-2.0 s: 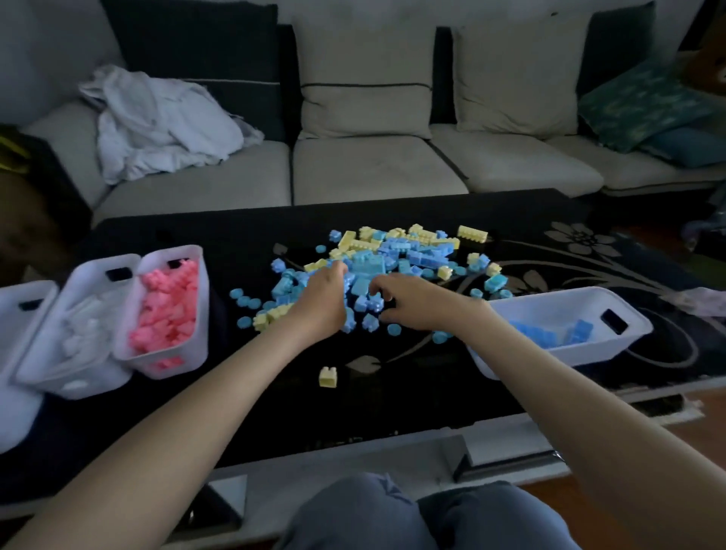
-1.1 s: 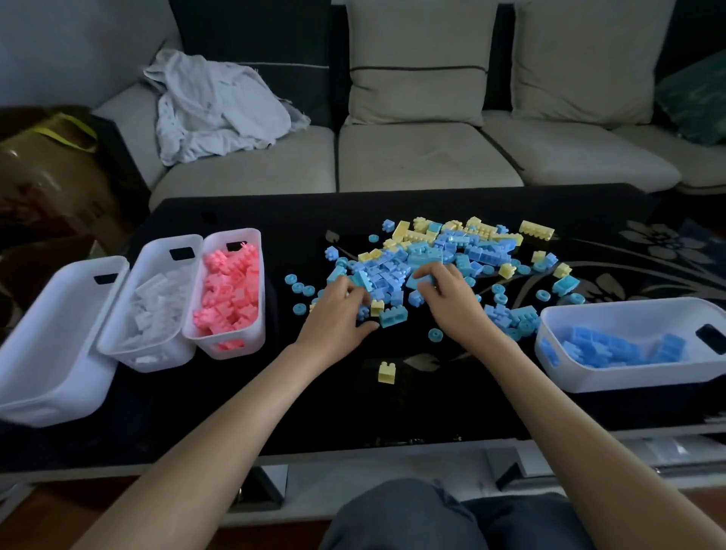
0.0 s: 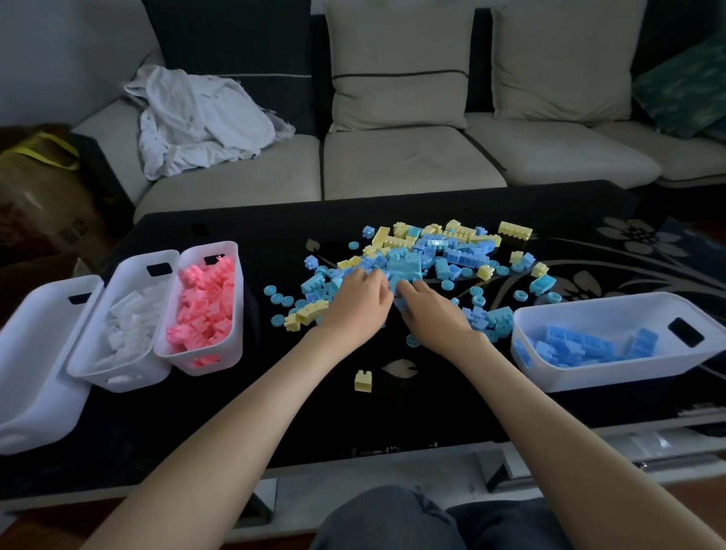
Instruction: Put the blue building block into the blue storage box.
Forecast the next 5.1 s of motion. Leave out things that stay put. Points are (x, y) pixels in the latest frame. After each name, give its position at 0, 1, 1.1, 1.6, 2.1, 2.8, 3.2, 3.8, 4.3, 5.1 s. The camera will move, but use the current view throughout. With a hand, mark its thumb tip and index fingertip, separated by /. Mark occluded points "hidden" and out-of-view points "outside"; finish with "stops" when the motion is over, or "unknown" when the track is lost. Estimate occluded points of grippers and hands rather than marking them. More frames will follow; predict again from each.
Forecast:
handful of blue building blocks: (400, 302) (467, 295) (475, 294) (452, 312) (478, 292) (627, 318) hidden hidden hidden hidden
handful of blue building blocks: hidden hidden (412, 287) (378, 299) (450, 288) (570, 316) hidden hidden hidden hidden
left hand: (384, 281)/(383, 287) (427, 288)/(448, 281) (401, 289)/(421, 283) (378, 299)/(386, 292) (479, 274)/(466, 281) (594, 328)/(568, 305) (464, 286)/(467, 272) (340, 308)/(343, 290) (372, 256)/(380, 245) (415, 255)/(406, 262)
right hand: (403, 302)/(399, 293) (510, 287)/(497, 272) (469, 302)/(459, 289) (458, 327)/(451, 307) (464, 300)/(446, 281) (621, 321)/(606, 293) (534, 293)/(538, 257) (374, 318)/(363, 306) (472, 251)/(456, 240) (452, 265)/(455, 258)

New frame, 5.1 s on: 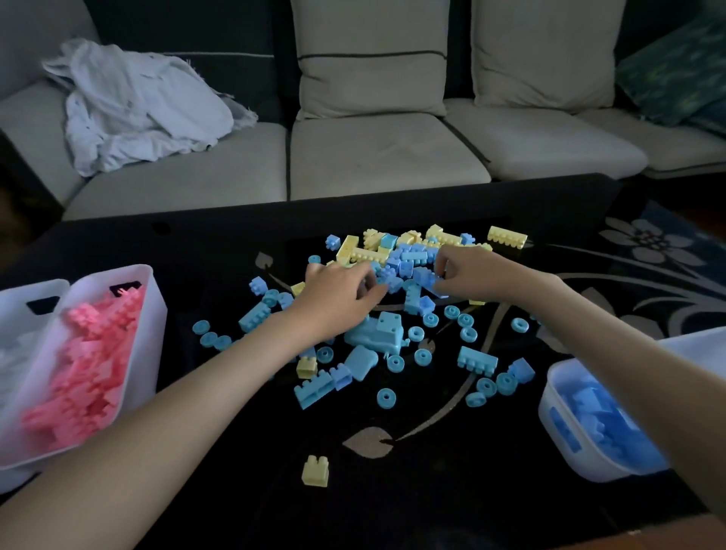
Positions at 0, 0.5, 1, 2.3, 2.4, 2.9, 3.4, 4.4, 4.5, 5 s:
handful of blue building blocks: (427, 277) (417, 279) (413, 303) (636, 314) (667, 329) (709, 399) hidden hidden hidden hidden
handful of blue building blocks: hidden hidden hidden hidden hidden hidden hidden (305, 357) (314, 343) (327, 366)
left hand: (386, 279)/(375, 286) (394, 269)/(391, 264) (304, 287)/(312, 294) (457, 298)/(419, 337) (544, 318)/(516, 340) (646, 342)/(654, 315) (274, 314)/(299, 311) (230, 342)/(244, 332) (243, 340)/(245, 340) (258, 357)/(261, 357)
right hand: (433, 286)/(437, 278) (433, 273)/(422, 273) (425, 314)/(408, 303) (595, 341)/(620, 343) (634, 357)/(649, 342) (701, 356)/(683, 303) (411, 319)/(384, 281) (302, 362)/(297, 350) (307, 354)/(305, 345) (311, 384)/(325, 366)

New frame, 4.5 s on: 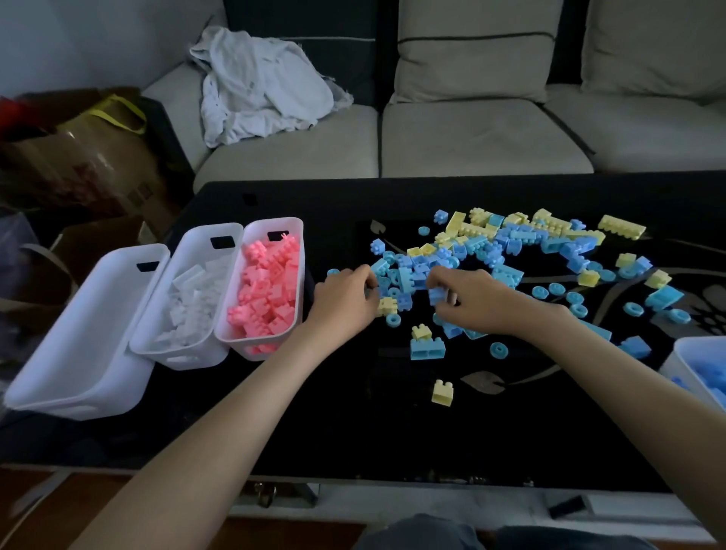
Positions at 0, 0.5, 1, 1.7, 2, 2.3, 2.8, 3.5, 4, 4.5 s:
handful of blue building blocks: (439, 295) (448, 316) (633, 260) outside outside hidden hidden hidden hidden hidden
handful of blue building blocks: hidden hidden hidden hidden hidden hidden (433, 280) (445, 280) (439, 270) (424, 292)
left hand: (375, 286)/(375, 287) (386, 301)/(385, 303) (580, 287)/(574, 291) (722, 349)/outside (691, 332)/(720, 346) (536, 266)/(563, 262) (399, 288)/(397, 269) (431, 258)/(430, 266) (433, 259)/(447, 281) (379, 265)/(386, 277)
right hand: (433, 302)/(430, 295) (433, 328)/(445, 316) (605, 274)/(616, 263) outside outside (612, 293)/(598, 271) (427, 289)/(427, 261) (427, 292)/(440, 271) (428, 279)/(424, 255) (411, 301)/(417, 280)

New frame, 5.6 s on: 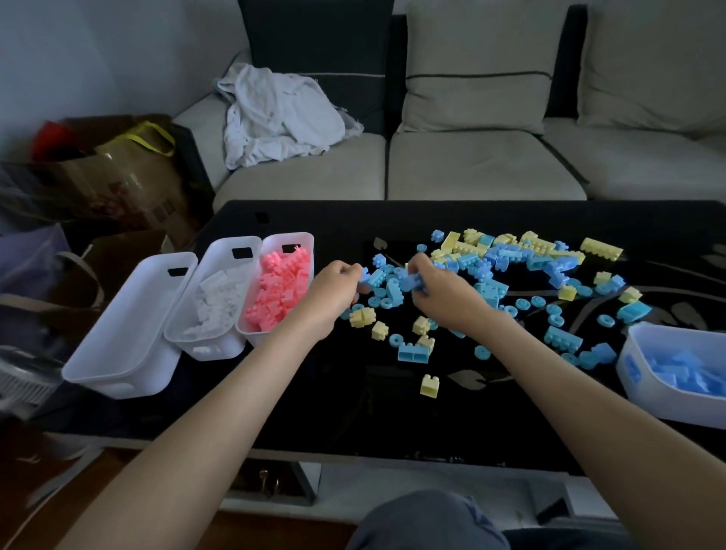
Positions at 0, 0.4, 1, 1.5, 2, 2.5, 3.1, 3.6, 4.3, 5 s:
handful of blue building blocks: (412, 281) (641, 291) hidden hidden hidden hidden hidden hidden hidden hidden
handful of blue building blocks: hidden hidden hidden hidden (432, 283) (422, 278) (435, 259) (422, 279) (439, 272) (470, 257)
left hand: (356, 262)/(361, 273) (619, 283)/(594, 284) (694, 310)/(704, 300) (387, 253)/(388, 232) (385, 268)/(385, 268) (393, 239)/(385, 255) (415, 281)/(406, 282) (400, 259)/(388, 272) (434, 291)/(427, 281) (446, 308)/(443, 308)
right hand: (417, 288)/(413, 278) (640, 304)/(638, 281) outside (479, 281)/(462, 270) (432, 289)/(426, 277) (429, 263)/(419, 270) (428, 260)/(426, 258) (415, 288)/(416, 271) (433, 278)/(435, 268) (468, 261)/(470, 252)

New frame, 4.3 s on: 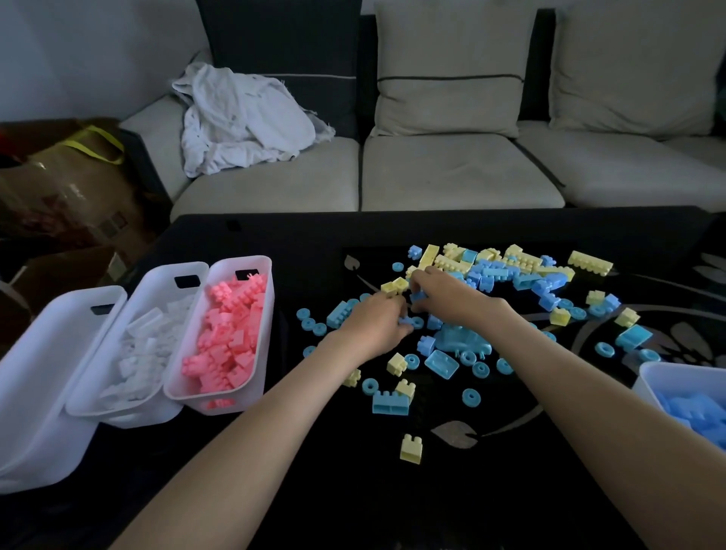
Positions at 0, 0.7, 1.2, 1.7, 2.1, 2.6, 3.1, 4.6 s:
handful of blue building blocks: (417, 297) (451, 282) (593, 301) outside hidden hidden hidden hidden
handful of blue building blocks: hidden hidden hidden hidden hidden (439, 338) (437, 319) (490, 272)
left hand: (411, 321)/(403, 309) (426, 344)/(422, 344) (487, 323)/(486, 326) outside (682, 367)/(658, 372) (382, 330)/(395, 314) (450, 338)/(434, 316) (464, 296)/(450, 292)
right hand: (411, 304)/(412, 292) (449, 286)/(451, 275) (589, 306)/(594, 290) outside (672, 320)/(625, 294) (458, 328)/(437, 308) (428, 330)/(435, 328) (489, 276)/(494, 288)

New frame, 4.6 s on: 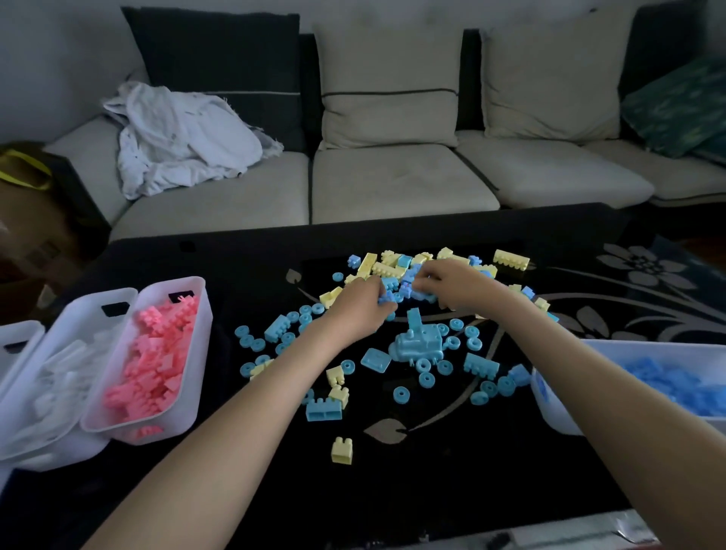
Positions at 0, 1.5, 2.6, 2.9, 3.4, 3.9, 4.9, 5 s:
handful of blue building blocks: hidden hidden (406, 283) (418, 289) (480, 286) (674, 380) hidden hidden
small blue building block: hidden hidden hidden hidden (431, 281) (622, 370) hidden hidden
left hand: (393, 299)/(381, 297) (488, 292)/(495, 283) (386, 270)/(388, 268) (408, 287)/(404, 291) (427, 275)/(432, 271) (641, 382)/(636, 357) (379, 265)/(392, 250) (385, 265)/(396, 251)
right hand: (413, 280)/(419, 290) (544, 335)/(519, 298) (419, 296)/(404, 276) (422, 291)/(412, 284) (485, 287)/(475, 285) (676, 364)/(646, 328) (483, 285)/(470, 278) (479, 286)/(470, 280)

